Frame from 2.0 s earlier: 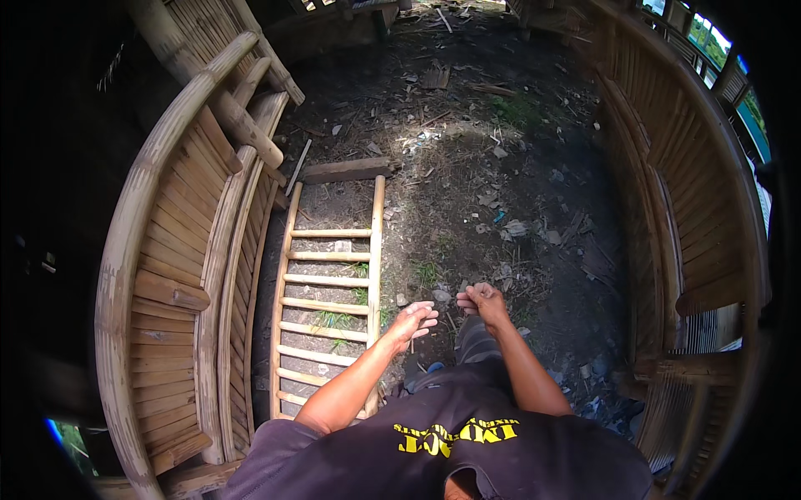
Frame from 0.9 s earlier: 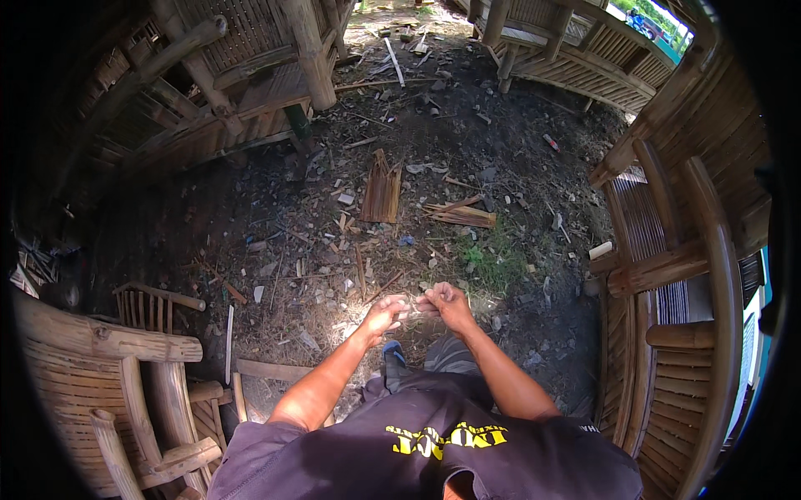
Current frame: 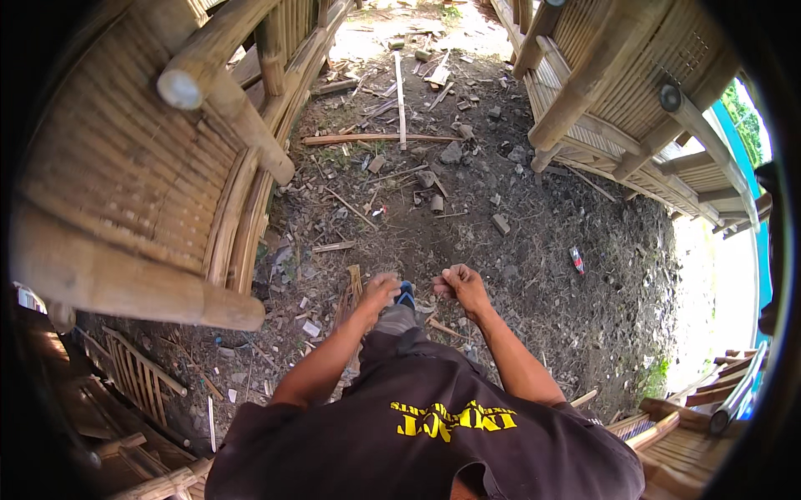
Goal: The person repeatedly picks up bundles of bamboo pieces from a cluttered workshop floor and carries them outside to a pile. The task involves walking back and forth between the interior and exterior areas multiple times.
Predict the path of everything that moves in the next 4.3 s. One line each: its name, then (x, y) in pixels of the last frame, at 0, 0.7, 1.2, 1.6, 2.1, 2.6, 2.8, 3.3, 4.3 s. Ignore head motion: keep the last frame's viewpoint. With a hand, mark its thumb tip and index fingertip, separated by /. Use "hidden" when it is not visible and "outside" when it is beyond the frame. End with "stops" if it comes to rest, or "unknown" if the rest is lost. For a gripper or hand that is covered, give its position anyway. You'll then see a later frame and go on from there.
bundle of long green bamboo sections: (334, 87) (334, 87) (334, 87) (334, 87) (334, 87) (334, 87) (334, 87) (336, 87) (383, 59)
left hand: (398, 284)/(398, 279) (437, 71)/(438, 75) (414, 40)/(414, 46) (393, 23)/(394, 27) (359, 55)/(359, 59) (340, 69)/(339, 71) (330, 74)/(330, 73) (332, 84)/(334, 91) (375, 56)/(379, 59)
right hand: (446, 269)/(446, 275) (455, 57)/(455, 67) (420, 28)/(424, 34) (396, 20)/(397, 25) (362, 52)/(364, 55) (353, 79)/(356, 76) (349, 75)/(352, 77) (339, 80)/(339, 83) (384, 51)/(385, 53)

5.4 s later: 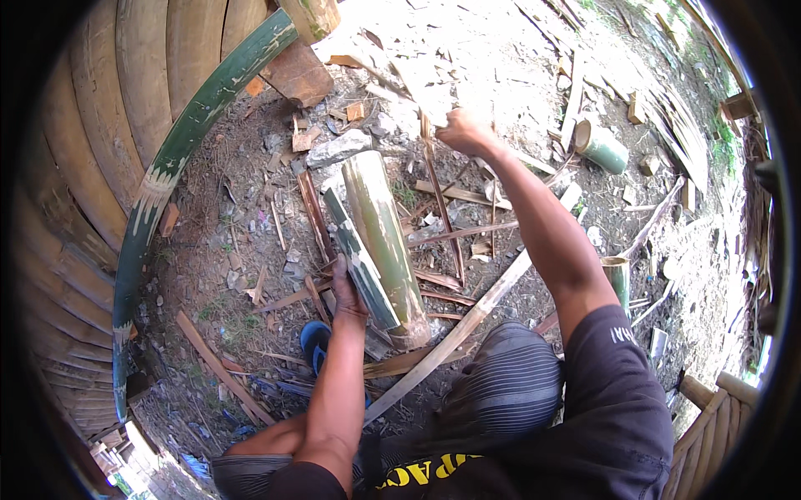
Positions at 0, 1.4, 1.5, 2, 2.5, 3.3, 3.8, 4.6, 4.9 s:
bundle of long green bamboo sections: (379, 247) (559, 260) (558, 254) (525, 198) (555, 183) hidden hidden hidden outside
short green bamboo tube: (616, 282) (616, 282) (613, 285) (586, 174) (572, 168) (613, 475) outside outside outside
short pale green bamboo tube: (601, 147) (601, 147) (601, 147) (601, 147) (598, 145) (575, 482) outside outside outside
bunch of thin bamboo strips: (432, 119) (601, 261) (603, 248) (609, 201) (594, 196) (650, 440) outside outside outside
left hand: (338, 255)/(365, 239) (513, 221)/(530, 224) (509, 219)/(525, 221) (458, 177)/(483, 174) (495, 147)/(513, 152) unknown
right hand: (444, 131)/(455, 136) (611, 268)/(610, 261) (611, 262)/(613, 258) (608, 168)/(601, 172) (595, 170)/(592, 175) (624, 471)/(635, 459) outside outside outside

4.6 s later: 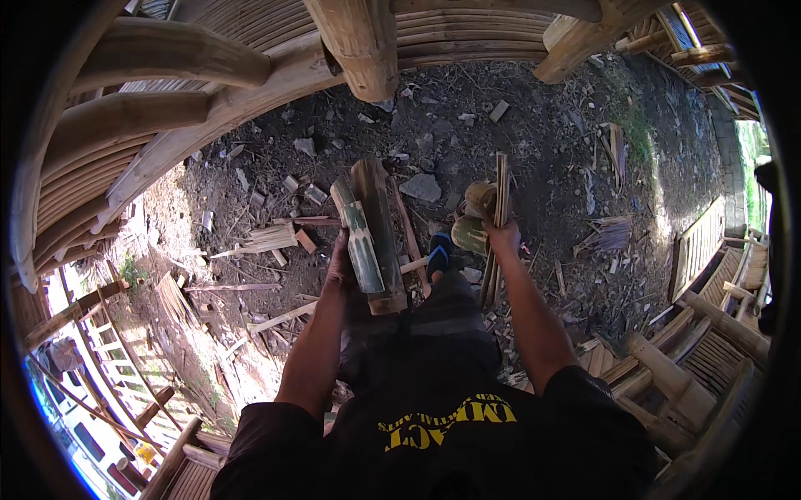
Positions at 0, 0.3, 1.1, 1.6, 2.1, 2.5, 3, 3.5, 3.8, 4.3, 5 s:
bundle of long green bamboo sections: (373, 235) (375, 203) (358, 189) (363, 195) (462, 204) (614, 180) (701, 165) (731, 169) (734, 172) (745, 176) (749, 174)
short green bamboo tube: (471, 234) (437, 197) (375, 161) (378, 164) (522, 170) (682, 198) (732, 195) (722, 207) (725, 200) (738, 201) (745, 190)
short pale green bamboo tube: (481, 200) (459, 173) (391, 146) (400, 153) (557, 165) (710, 216) (744, 215) (729, 221) (733, 207) (744, 204) (749, 190)
bunch of thin bamboo strips: (498, 225) (465, 203) (398, 166) (410, 168) (549, 189) (696, 244) (739, 232) (724, 228) (729, 211) (743, 207) (749, 190)
left hand: (338, 234)/(360, 226) (346, 197)/(362, 201) (346, 176)/(358, 179) (351, 179)/(360, 180) (451, 178)/(468, 179) (605, 152)/(609, 167) (700, 142)/(697, 156) (731, 152)/(731, 162) (734, 158)/(733, 167) (746, 165)/(744, 173) (750, 166)/(749, 172)
right hand: (486, 223)/(497, 215) (456, 194)/(462, 194) (392, 157)/(393, 156) (393, 167)/(398, 166) (533, 188)/(537, 187) (694, 223)/(694, 224) (738, 216)/(738, 219) (725, 222)/(725, 225) (730, 207)/(729, 209) (741, 204)/(742, 207) (748, 191)/(747, 194)

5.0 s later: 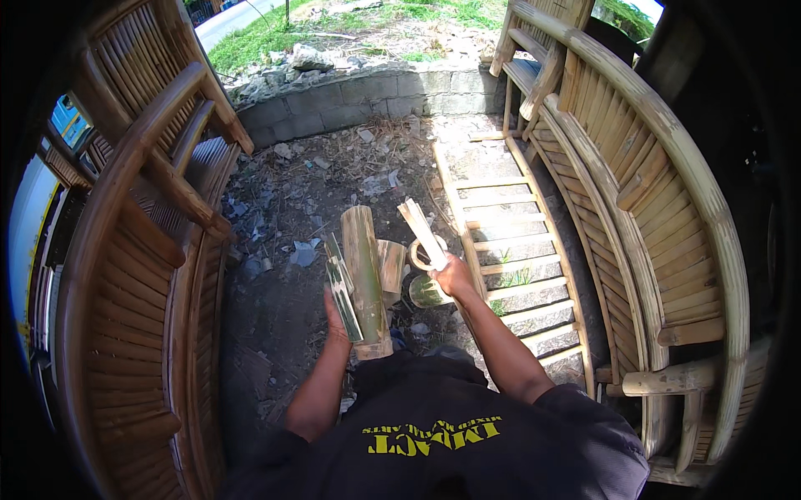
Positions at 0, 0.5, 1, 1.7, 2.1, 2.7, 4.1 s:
bundle of long green bamboo sections: (362, 282) (371, 129) (343, 80) outside hidden hidden hidden
short green bamboo tube: (428, 291) (417, 144) (367, 80) hidden hidden hidden hidden
short pale green bamboo tube: (427, 252) (413, 122) (367, 69) outside hidden hidden hidden
bunch of thin bamboo strips: (427, 240) (409, 116) (374, 73) outside hidden hidden hidden
left hand: (327, 283)/(356, 274) (346, 127)/(363, 126) (327, 79)/(338, 81) outside (450, 37)/(450, 42) (441, 50)/(442, 58) (444, 287)/(440, 294)
right hand: (430, 272)/(439, 256) (416, 132)/(421, 126) (369, 73)/(372, 72) outside (466, 52)/(466, 55) (462, 68)/(462, 71) (407, 294)/(407, 297)

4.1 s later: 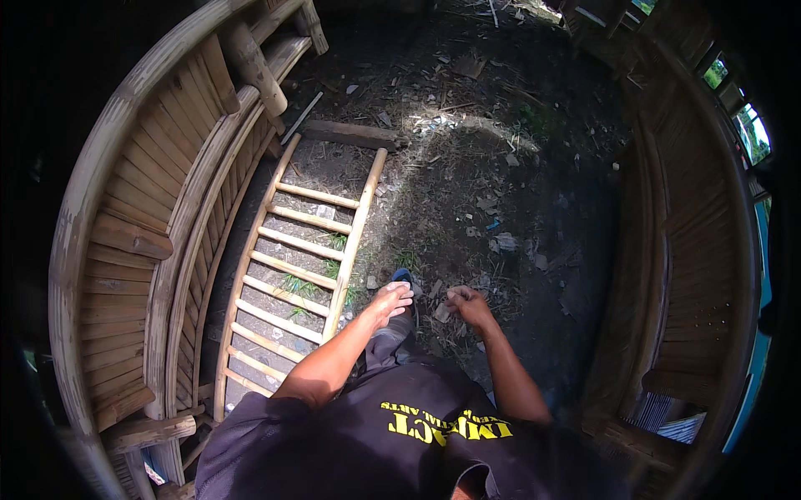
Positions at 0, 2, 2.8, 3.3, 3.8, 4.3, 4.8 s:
left hand: (409, 285)/(411, 284) outside outside outside outside outside outside
right hand: (450, 293)/(449, 293) (534, 7)/(534, 10) outside outside outside outside outside

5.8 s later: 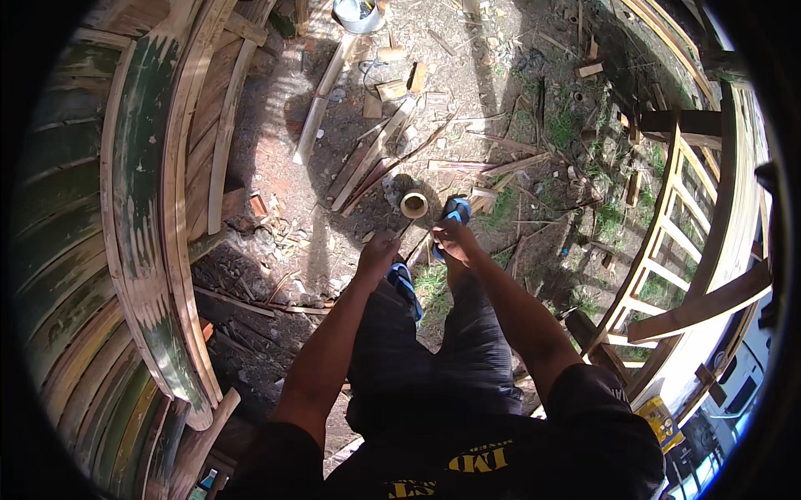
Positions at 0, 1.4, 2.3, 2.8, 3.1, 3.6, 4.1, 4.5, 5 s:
wide tan bamboo tube: (414, 205) (338, 102) (335, 72) (370, 67) (401, 71) (396, 70) (417, 63) (444, 23) outside
long flat bamboo slat: (373, 152) (316, 96) (322, 99) (352, 95) (376, 96) (384, 92) (410, 84) (465, 34) outside
handful of small bamboo offcuts: (392, 90) (392, 90) (380, 56) (429, 60) (434, 90) (428, 70) (444, 38) outside outside
left hand: (397, 243)/(394, 236) (324, 98)/(320, 96) (319, 77)/(319, 71) (354, 67)/(358, 66) (382, 67)/(385, 67) (386, 66)/(396, 69) (409, 63)/(416, 64) (447, 8)/(463, 14) outside
right hand: (432, 231)/(432, 228) (393, 93)/(388, 85) (391, 67)/(390, 53) (433, 62)/(439, 64) (430, 103)/(443, 100) (438, 70)/(433, 68) (448, 53)/(433, 55) outside/(483, 3) outside

